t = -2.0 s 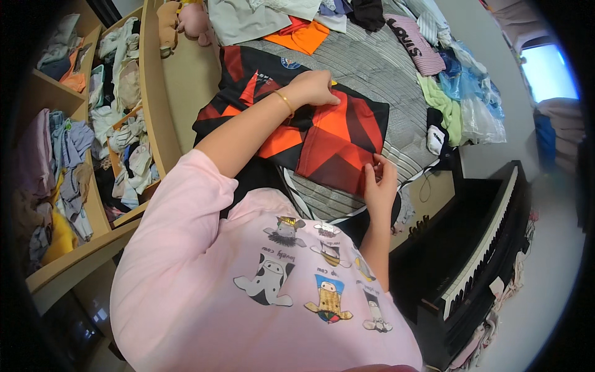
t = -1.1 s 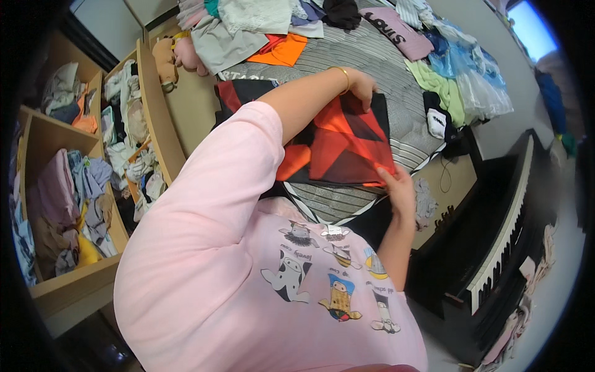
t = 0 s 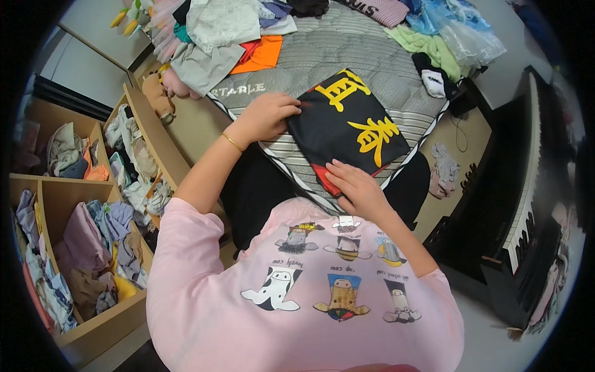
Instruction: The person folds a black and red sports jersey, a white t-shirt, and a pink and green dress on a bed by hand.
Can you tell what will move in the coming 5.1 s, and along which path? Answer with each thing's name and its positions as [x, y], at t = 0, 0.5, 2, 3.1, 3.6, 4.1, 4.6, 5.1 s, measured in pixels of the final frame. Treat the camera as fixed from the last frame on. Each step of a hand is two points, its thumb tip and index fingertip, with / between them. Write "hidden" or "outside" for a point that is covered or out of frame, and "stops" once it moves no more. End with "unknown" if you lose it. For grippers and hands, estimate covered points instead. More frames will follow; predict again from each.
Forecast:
black and red sports jersey: [348, 128] [356, 118] [336, 134] [348, 130] [348, 131] [349, 131] [344, 133] [352, 125]
left hand: [284, 120]/[298, 111] [305, 54]/[311, 51] [292, 116]/[287, 116] [302, 158]/[295, 162] [289, 119]/[281, 121] [307, 71]/[303, 77] [309, 66]/[299, 72] [303, 133]/[293, 130]
right hand: [344, 194]/[330, 174] [421, 79]/[413, 75] [331, 86]/[331, 82] [393, 79]/[396, 75] [392, 89]/[398, 85] [395, 91]/[397, 92] [366, 104]/[377, 85] [391, 144]/[405, 141]

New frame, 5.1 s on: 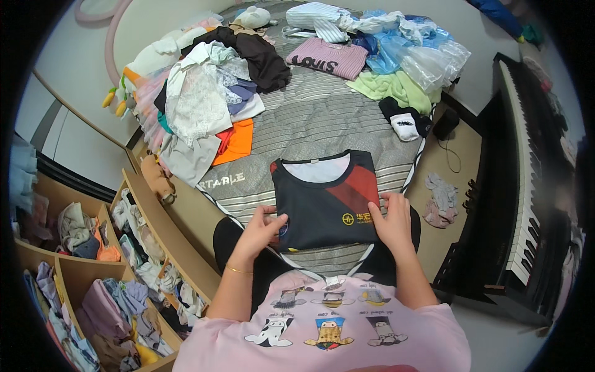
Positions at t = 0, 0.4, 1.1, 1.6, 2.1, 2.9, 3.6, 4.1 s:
black and red sports jersey: [325, 202] [324, 199] [326, 39] [332, 57] [326, 62] stops
white t-shirt with lace hem: [199, 96] [199, 96] [199, 96] [199, 96] [199, 96] [225, 106] [342, 174] [357, 167]
pink and green dress: hidden hidden hidden hidden hidden [175, 89] [291, 163] [262, 139]
left hand: [286, 215]/[278, 211] [291, 219]/[292, 215] [293, 34]/[294, 34] [293, 60]/[293, 61] [281, 91]/[280, 77] [292, 160]/[287, 168] [278, 172]/[277, 156] [237, 147]/[218, 132]
right hand: [371, 205]/[386, 196] [360, 217]/[370, 212] [368, 42]/[366, 46] [348, 76]/[348, 75] [340, 95]/[350, 75] [340, 153]/[345, 137] [382, 163]/[375, 157] [394, 175]/[400, 160]

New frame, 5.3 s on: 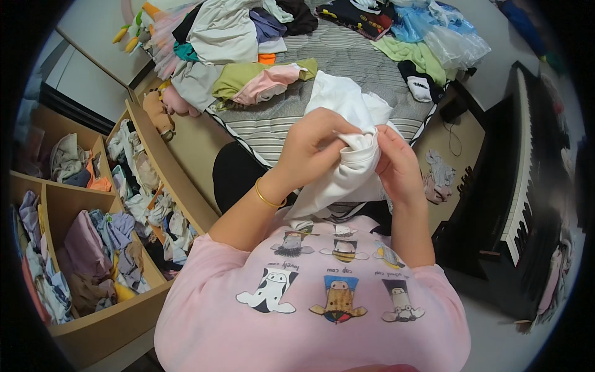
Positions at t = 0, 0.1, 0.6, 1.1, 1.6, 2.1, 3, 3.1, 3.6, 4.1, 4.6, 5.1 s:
white t-shirt with lace hem: [346, 144] [342, 147] [371, 146] [359, 138] [376, 149] [396, 148] [399, 156] [400, 155] [435, 46] [423, 10] [442, 71] [312, 125]
left hand: [339, 147]/[351, 126] [330, 125]/[339, 117] [318, 156]/[323, 153] [365, 129]/[367, 120] [341, 95]/[342, 72] [354, 175]/[364, 169] [366, 172]/[363, 165] [371, 166]/[367, 159] outside unknown
right hand: [382, 134]/[366, 131] [378, 142]/[364, 132] [429, 104]/[414, 100] [374, 155]/[391, 145] [438, 145]/[434, 140] [494, 152]/[483, 143] [478, 176]/[472, 178] [482, 178]/[477, 180] unknown

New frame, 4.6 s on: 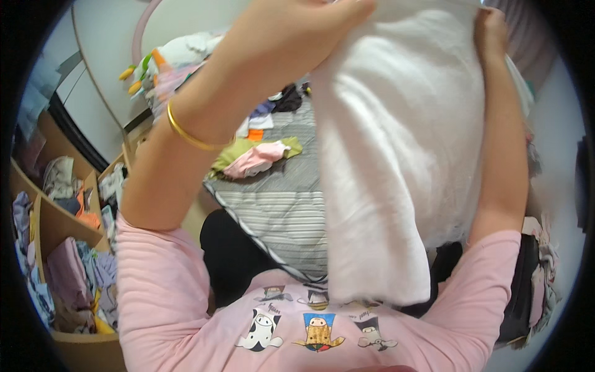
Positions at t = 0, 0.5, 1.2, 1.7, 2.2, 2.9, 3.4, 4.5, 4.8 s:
white t-shirt with lace hem: [395, 153] [291, 199] [304, 199] [305, 210] [305, 210] [306, 181] [318, 193] [314, 178] [314, 185]
left hand: [375, 1]/[370, 11] [211, 207]/[204, 208] [242, 139]/[237, 140] [296, 170]/[293, 151] [247, 248]/[255, 229] [227, 193]/[228, 200] [268, 189]/[254, 180] [234, 196]/[233, 196] [228, 194]/[227, 194]
right hand: [481, 6]/[484, 10] [272, 132]/[273, 117] [336, 161]/[342, 147] [323, 174]/[326, 156] [329, 266]/[323, 239] [321, 172]/[312, 175] [371, 282]/[376, 264] [414, 224]/[410, 219] [415, 222]/[411, 219]

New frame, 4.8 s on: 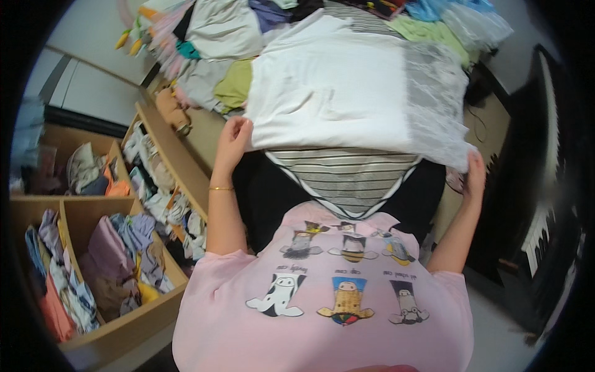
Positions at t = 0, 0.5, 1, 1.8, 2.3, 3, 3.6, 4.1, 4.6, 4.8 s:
white t-shirt with lace hem: [353, 98] [347, 133] [348, 131] [353, 129] [354, 130] [347, 147] [334, 146] [321, 144] [314, 142] [318, 138]
left hand: [250, 121]/[249, 120] [248, 177]/[244, 181] [270, 147]/[263, 145] [294, 67]/[282, 51] [295, 39]/[296, 40] [291, 135]/[290, 126] [259, 142]/[258, 136] [251, 150]/[249, 147] [269, 135]/[269, 131] [278, 138]/[278, 134]
right hand: [470, 152]/[466, 146] [470, 180]/[466, 177] [398, 163]/[399, 152] [415, 126]/[416, 108] [439, 79]/[438, 77] [421, 146]/[417, 132] [353, 170]/[341, 156] [306, 171]/[287, 147] [312, 87]/[308, 92] [319, 75]/[307, 78]

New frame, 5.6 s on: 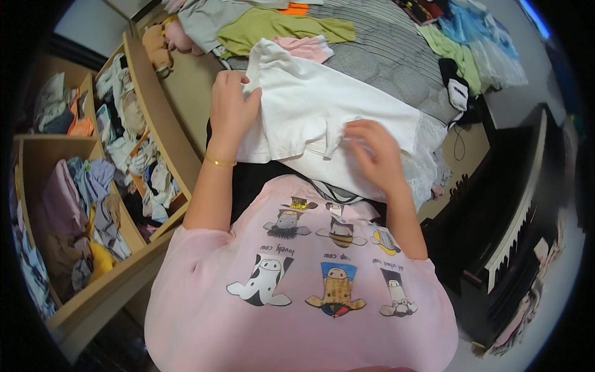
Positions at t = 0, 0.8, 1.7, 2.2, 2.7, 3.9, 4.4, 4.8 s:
white t-shirt with lace hem: [330, 121] [351, 136] [369, 148] [399, 159] [328, 124] [323, 120] [325, 124] [336, 126]
left hand: [261, 88]/[252, 84] [364, 148]/[376, 118] [427, 146]/[428, 125] [458, 138]/[467, 136] [322, 73]/[322, 71] [309, 126]/[314, 119] [336, 139]/[337, 105] [387, 148]/[373, 106]
right hand: [353, 145]/[350, 134] [419, 155]/[431, 144] [421, 204]/[416, 194] [437, 199]/[455, 183] [311, 154]/[324, 140] [359, 139]/[359, 124] [397, 146]/[401, 147] [427, 137]/[415, 131]

